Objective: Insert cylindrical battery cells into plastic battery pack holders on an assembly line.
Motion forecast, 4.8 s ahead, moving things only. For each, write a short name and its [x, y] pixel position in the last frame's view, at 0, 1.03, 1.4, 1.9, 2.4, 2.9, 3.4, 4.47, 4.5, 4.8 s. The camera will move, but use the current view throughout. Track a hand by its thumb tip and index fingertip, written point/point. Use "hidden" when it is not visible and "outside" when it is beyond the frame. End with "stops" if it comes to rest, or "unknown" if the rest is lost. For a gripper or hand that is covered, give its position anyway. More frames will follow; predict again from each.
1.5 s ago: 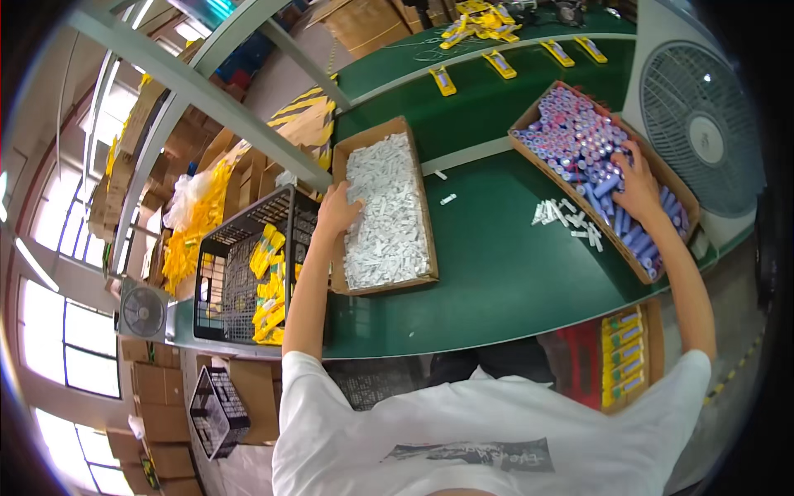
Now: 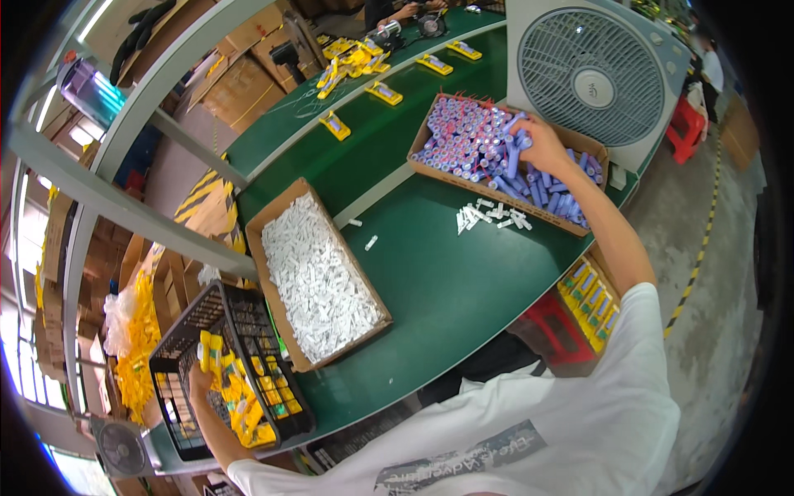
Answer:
yellow plastic battery holder: hidden [404, 341] [406, 352] [461, 324] [459, 324] [459, 328] [461, 321] stops
yellow plastic battery holder: hidden [390, 352] [369, 368] [393, 364] stops
bunch of purple battery cells: [521, 136] [407, 237] stops
purple battery cell with wires: hidden hidden [403, 230] [419, 217] [439, 199] [513, 269] stops
left hand: [209, 372]/[204, 364] [393, 373]/[374, 359] [390, 387]/[355, 374] [464, 349]/[444, 336] [475, 339]/[442, 327] [448, 353]/[467, 327] [465, 337]/[457, 320] [441, 329]/[433, 320] [437, 331]/[429, 321] [448, 339]/[438, 328]
right hand: [518, 153]/[512, 135] [431, 259]/[397, 228] [470, 238]/[467, 220] [381, 211]/[386, 203] [453, 213]/[448, 209] [489, 239]/[486, 241] [520, 254]/[524, 232] [486, 330]/[483, 316] [486, 330]/[484, 316] [478, 328]/[478, 320]

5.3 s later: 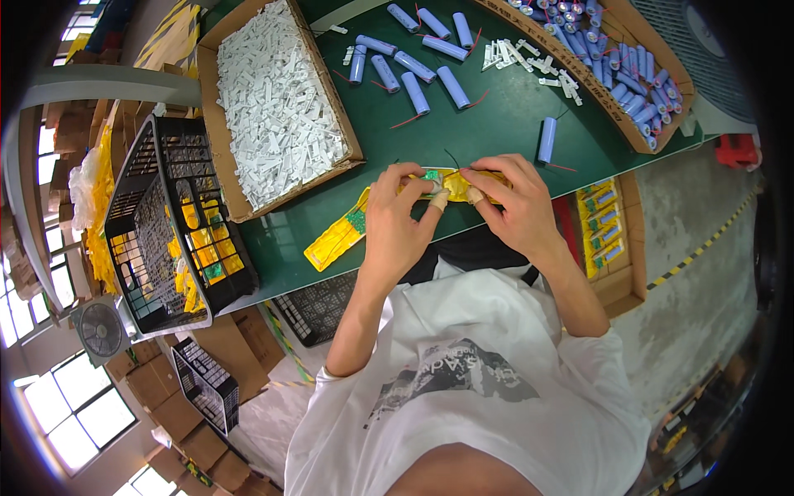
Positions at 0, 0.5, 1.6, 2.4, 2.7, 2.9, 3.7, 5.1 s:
purple battery cell with wires: [546, 140] [546, 140] [546, 140] [546, 140] [546, 140] [546, 140] [545, 141] [506, 143]
left hand: [441, 201]/[429, 190] [448, 197]/[436, 187] [421, 196]/[413, 191] [446, 199]/[442, 186] [435, 190]/[432, 184] [418, 188]/[414, 187] [471, 203]/[461, 184] [470, 183]/[469, 169]
right hand: [478, 194]/[470, 176] [472, 195]/[471, 191] [469, 179]/[461, 168] [471, 179]/[466, 174] [473, 179]/[463, 173] [474, 178]/[465, 169] [550, 145]/[563, 133] [506, 161]/[506, 138]

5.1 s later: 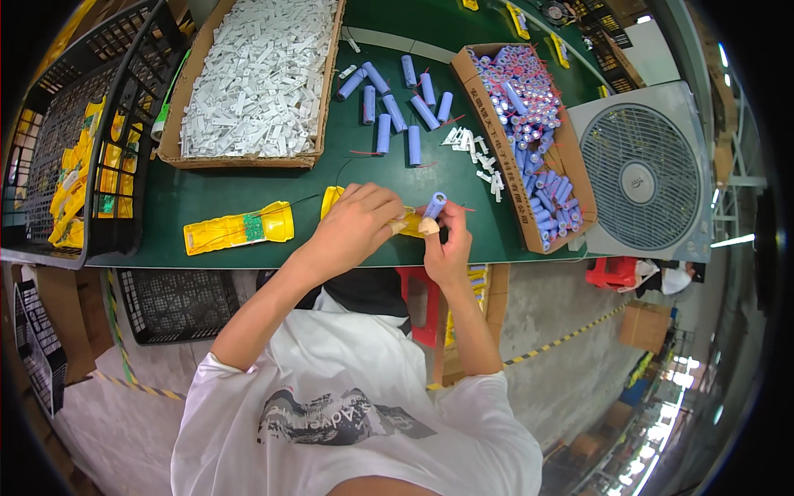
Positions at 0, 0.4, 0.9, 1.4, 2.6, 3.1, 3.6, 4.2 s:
yellow plastic battery holder: [378, 215] [377, 214] [381, 213] [376, 215] [374, 216] [380, 218] [387, 219] [383, 241]
purple battery cell with wires: [434, 207] [419, 216] [410, 215] [406, 216] [397, 216] [403, 218] [408, 220] [403, 250]
small white plastic clip: hidden hidden hidden hidden [456, 260] [431, 225] [436, 219] hidden
left hand: [389, 227]/[395, 215] [393, 226]/[396, 218] [375, 216]/[378, 206] [369, 219]/[374, 207] [366, 216]/[366, 207] [372, 219]/[370, 210] [374, 222]/[375, 209] [375, 246]/[382, 229]
right hand: [421, 222]/[430, 204] [419, 227]/[427, 210] [412, 227]/[415, 209] [399, 232]/[393, 208] [452, 274]/[455, 269] [444, 223]/[441, 212] [432, 220]/[436, 186] [429, 259]/[430, 234]

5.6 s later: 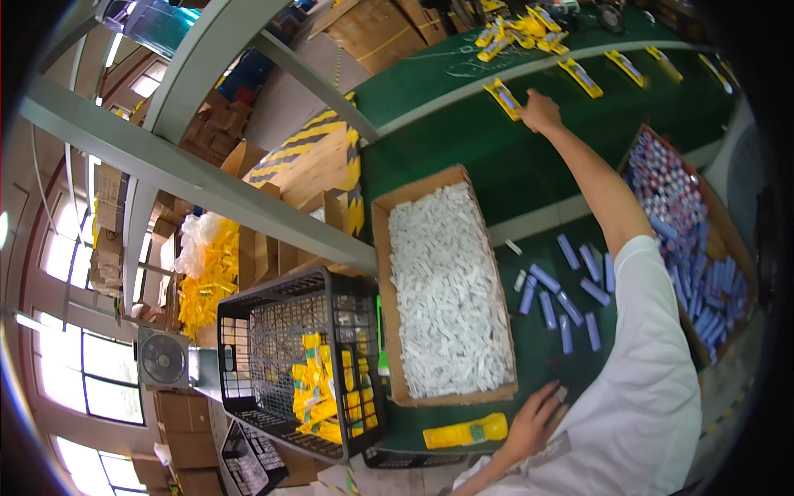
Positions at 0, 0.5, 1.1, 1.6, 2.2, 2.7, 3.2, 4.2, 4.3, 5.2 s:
yellow plastic battery holder: [465, 432] [465, 432] [465, 432] [465, 432] [465, 432] [465, 432] [465, 432] [470, 429] [483, 426] [516, 414]
purple battery cell with wires: [593, 331] [593, 331] [593, 331] [593, 331] [593, 331] [578, 361] [561, 378] [607, 367] [603, 369] [586, 400]
left hand: [562, 409]/[562, 390] [542, 439]/[542, 435] [541, 450]/[538, 447] [523, 459]/[527, 450] outside outside outside [492, 428]/[460, 417] [505, 424]/[471, 413] [531, 426]/[530, 415]
right hand: [521, 105]/[528, 96] [551, 444]/[546, 426] [540, 441]/[537, 435] [533, 458]/[528, 458] [596, 325]/[603, 310] [582, 360]/[581, 346] [569, 383]/[566, 370] [607, 368]/[611, 353] [600, 371]/[605, 355] [577, 406]/[584, 387]

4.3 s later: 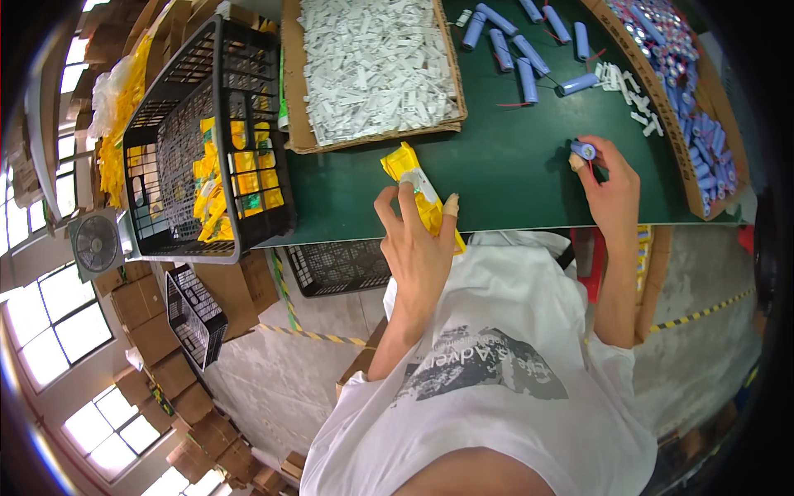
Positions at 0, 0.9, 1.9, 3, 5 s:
yellow plastic battery holder: [423, 197] [462, 180] [472, 170] [466, 171] [483, 176]
purple battery cell with wires: [583, 150] [562, 172] [521, 165] [495, 162] [505, 174]
left hand: [454, 202]/[406, 182] [488, 211]/[488, 191] [483, 177]/[479, 170] [471, 176]/[462, 172] [480, 185]/[472, 174]
right hand: [576, 158]/[583, 137] [553, 184]/[563, 159] [525, 177]/[522, 148] [515, 174]/[502, 155] [604, 155]/[610, 122]

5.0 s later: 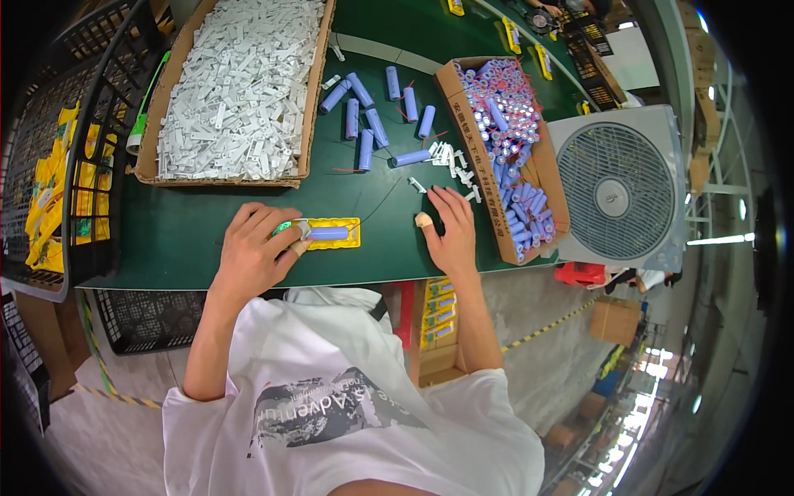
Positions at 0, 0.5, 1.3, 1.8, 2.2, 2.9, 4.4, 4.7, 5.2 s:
yellow plastic battery holder: [306, 233] [310, 233] [313, 231] [314, 228] [317, 230] [324, 231] [422, 63] outside outside
purple battery cell with wires: [328, 233] [330, 234] [333, 232] [337, 229] [337, 230] [343, 229] [446, 85] [441, 0] outside
small white plastic clip: [417, 185] [407, 198] [364, 232] [363, 234] [364, 233] [364, 235] hidden hidden hidden
left hand: [302, 242]/[296, 231] [306, 242]/[296, 234] [312, 241]/[304, 231] [312, 242]/[304, 230] [311, 243]/[303, 231] [313, 244]/[307, 231] [310, 400]/[341, 263] [55, 392]/[128, 221] [198, 222]/[225, 196]
right hand: [420, 218]/[432, 190] [410, 211]/[412, 199] [371, 244]/[369, 235] [357, 246]/[361, 227] [365, 243]/[366, 227] [372, 246]/[369, 223] [464, 108]/[457, 97] [446, 18]/[444, 19] [425, 2]/[427, 10]

